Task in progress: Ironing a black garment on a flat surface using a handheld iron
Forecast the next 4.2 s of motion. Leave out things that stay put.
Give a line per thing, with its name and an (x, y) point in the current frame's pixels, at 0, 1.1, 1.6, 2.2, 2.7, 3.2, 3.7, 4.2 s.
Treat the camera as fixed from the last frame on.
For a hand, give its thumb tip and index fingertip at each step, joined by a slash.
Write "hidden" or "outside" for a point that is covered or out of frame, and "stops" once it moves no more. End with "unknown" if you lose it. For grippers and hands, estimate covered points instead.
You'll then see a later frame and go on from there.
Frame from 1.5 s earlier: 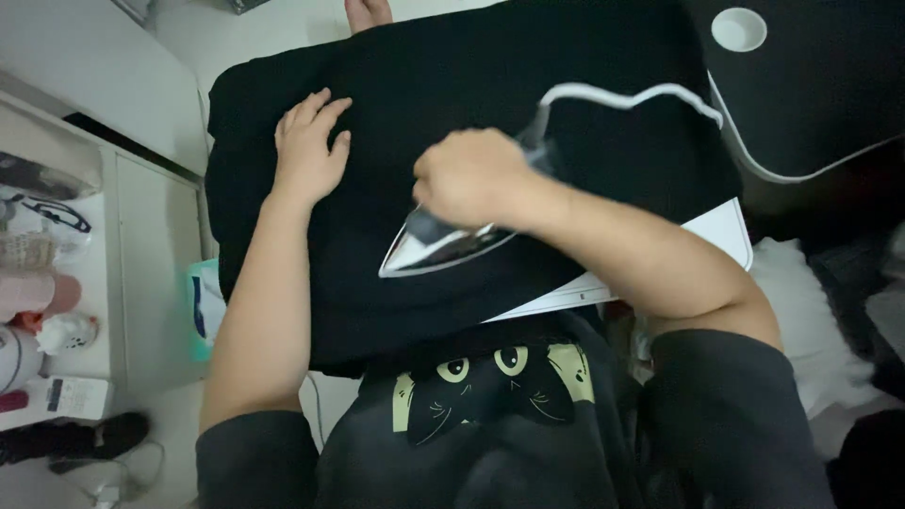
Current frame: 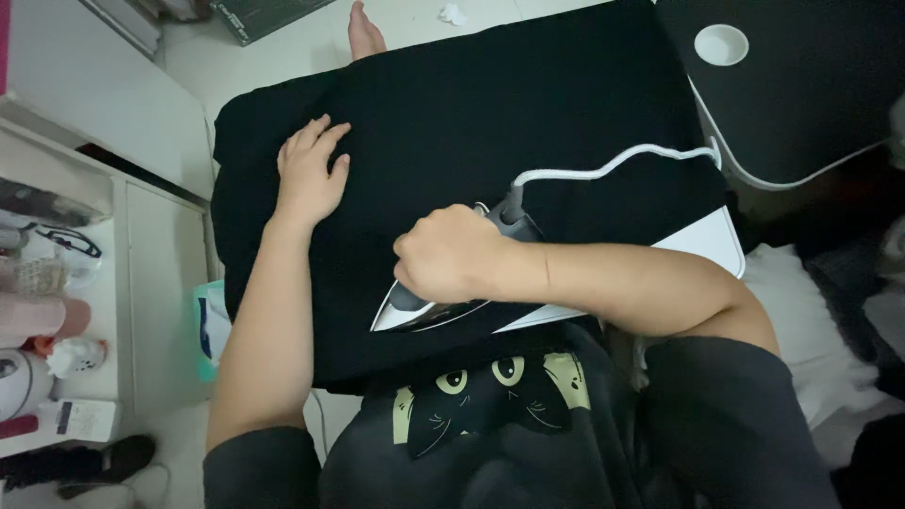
gray and chrome iron with white cord: (452, 280) (456, 268) (449, 255) (448, 240) (447, 234) (449, 227) (441, 213) (440, 202)
right hand: (398, 253)/(430, 264) (400, 242)/(431, 252) (397, 220)/(418, 231) (397, 201)/(423, 217) (398, 193)/(423, 207) (399, 187)/(426, 200) (401, 174)/(417, 180) (404, 160)/(415, 168)

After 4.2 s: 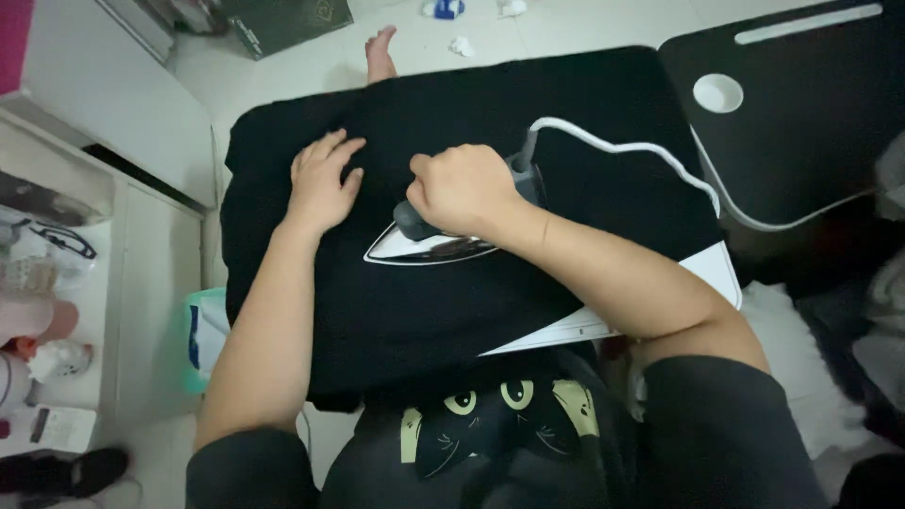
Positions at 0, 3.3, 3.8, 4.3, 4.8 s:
gray and chrome iron with white cord: (452, 221) (465, 221) (462, 222) (465, 221) (472, 202)
right hand: (421, 178)/(430, 186) (432, 178)/(447, 194) (429, 180)/(442, 197) (431, 181)/(447, 194) (438, 163)/(457, 174)

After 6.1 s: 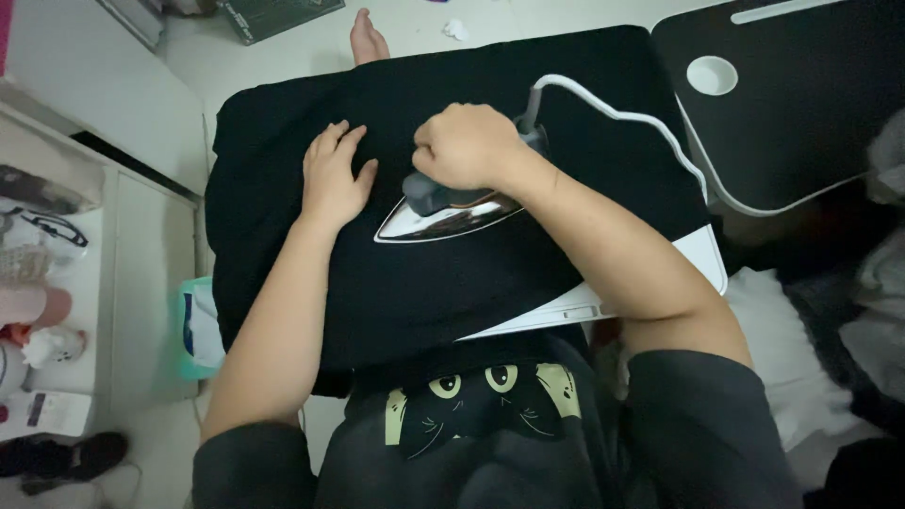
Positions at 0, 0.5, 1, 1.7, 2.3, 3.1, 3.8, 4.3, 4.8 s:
gray and chrome iron with white cord: (461, 194) (459, 177) (468, 172) (469, 162) (478, 149) (504, 126) (522, 115) (528, 106) (529, 106)
left hand: (374, 162)/(363, 129) (374, 163)/(363, 128) (373, 163)/(363, 127) (373, 164)/(364, 128) (372, 164)/(364, 128) (323, 148)/(309, 119) stops
right hand: (424, 145)/(434, 159) (426, 129)/(448, 143) (435, 119)/(458, 133) (441, 108)/(458, 120) (454, 90)/(470, 104) (490, 54)/(506, 75) (520, 38)/(527, 52) (523, 21)/(529, 42) (523, 27)/(534, 41)

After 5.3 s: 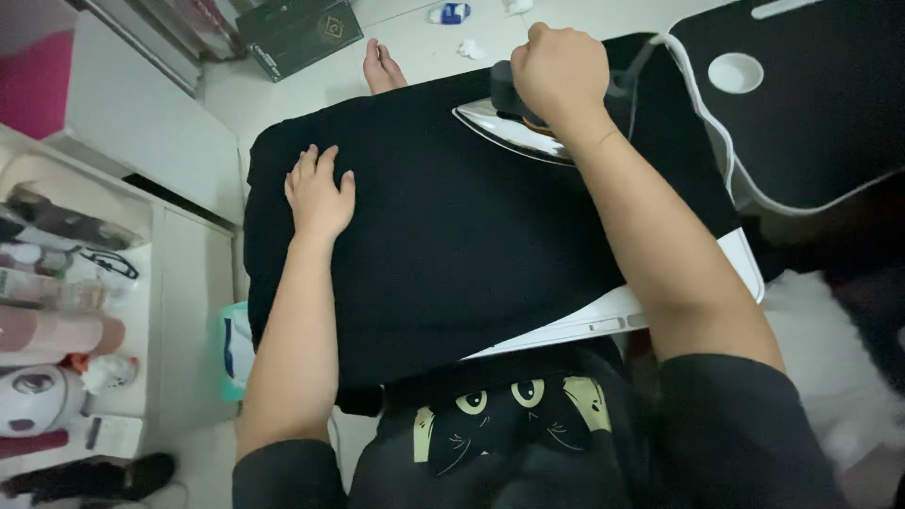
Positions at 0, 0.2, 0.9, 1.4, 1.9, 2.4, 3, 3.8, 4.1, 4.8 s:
gray and chrome iron with white cord: (543, 120) (543, 122) (453, 256) (454, 286) (447, 270) (451, 270) (453, 265) (473, 268) (476, 249) (490, 245)
right hand: (535, 51)/(547, 69) (531, 51)/(547, 65) (418, 212)/(435, 211) (401, 267)/(421, 268) (401, 243)/(417, 248) (403, 245)/(423, 248) (411, 232)/(431, 243) (423, 246)/(443, 252) (432, 228)/(450, 240) (449, 237)/(457, 242)

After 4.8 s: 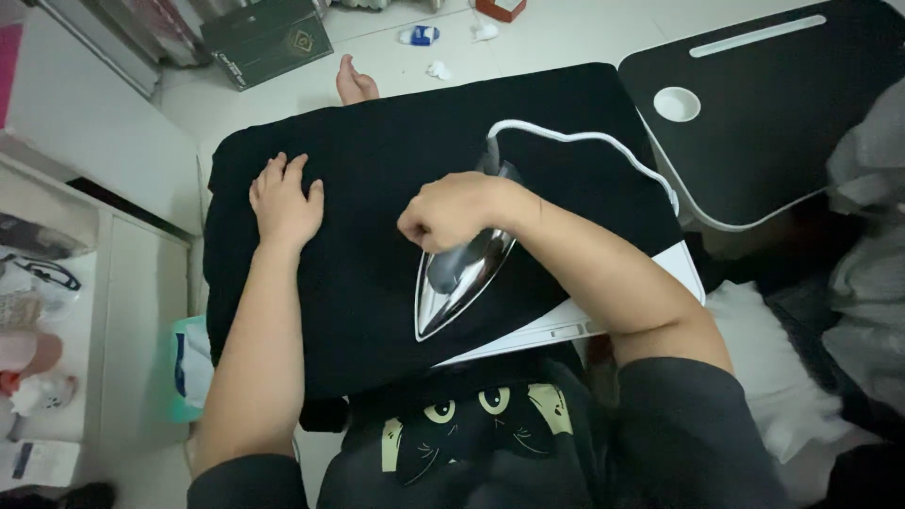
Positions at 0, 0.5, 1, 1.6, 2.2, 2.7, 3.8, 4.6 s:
gray and chrome iron with white cord: (465, 257) (470, 262) (470, 236) (470, 229) (466, 225) (464, 221) (458, 230) (440, 200)
right hand: (425, 249)/(433, 255) (431, 244)/(437, 255) (431, 212)/(437, 223) (426, 198)/(437, 206) (426, 193)/(432, 202) (425, 177)/(433, 191) (421, 183)/(431, 194) (396, 187)/(405, 160)

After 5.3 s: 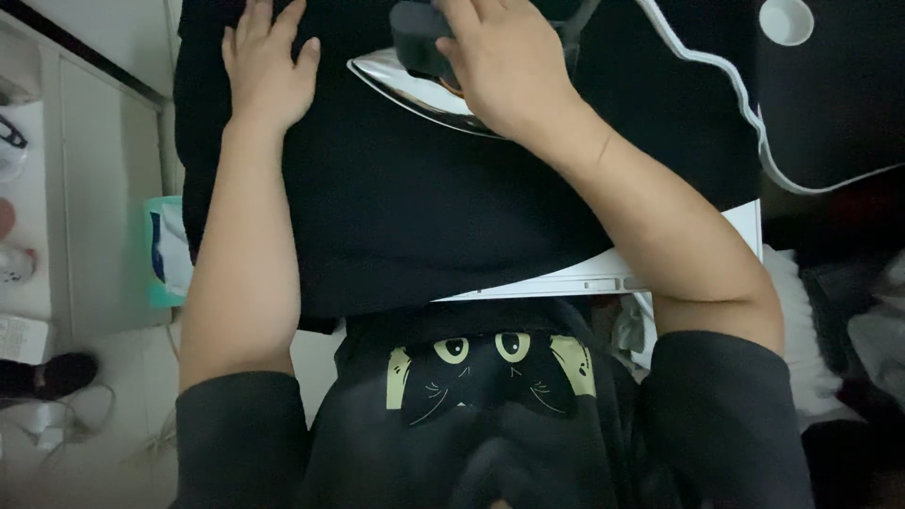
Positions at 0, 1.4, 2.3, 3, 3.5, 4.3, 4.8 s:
gray and chrome iron with white cord: (467, 78) (411, 87) (395, 92) (401, 118) (405, 139) (459, 198) (481, 198)
left hand: (309, 42)/outside (248, 1)/(254, 35) (253, 1)/(257, 32) outside/(264, 30) (260, 10)/(267, 38) outside/(272, 22) (268, 10)/(279, 27)
right hand: (450, 38)/outside (410, 34)/(377, 10) (390, 63)/(359, 33) (387, 104)/(358, 77) (396, 126)/(362, 101) (470, 203)/(422, 194) (497, 198)/(444, 193)

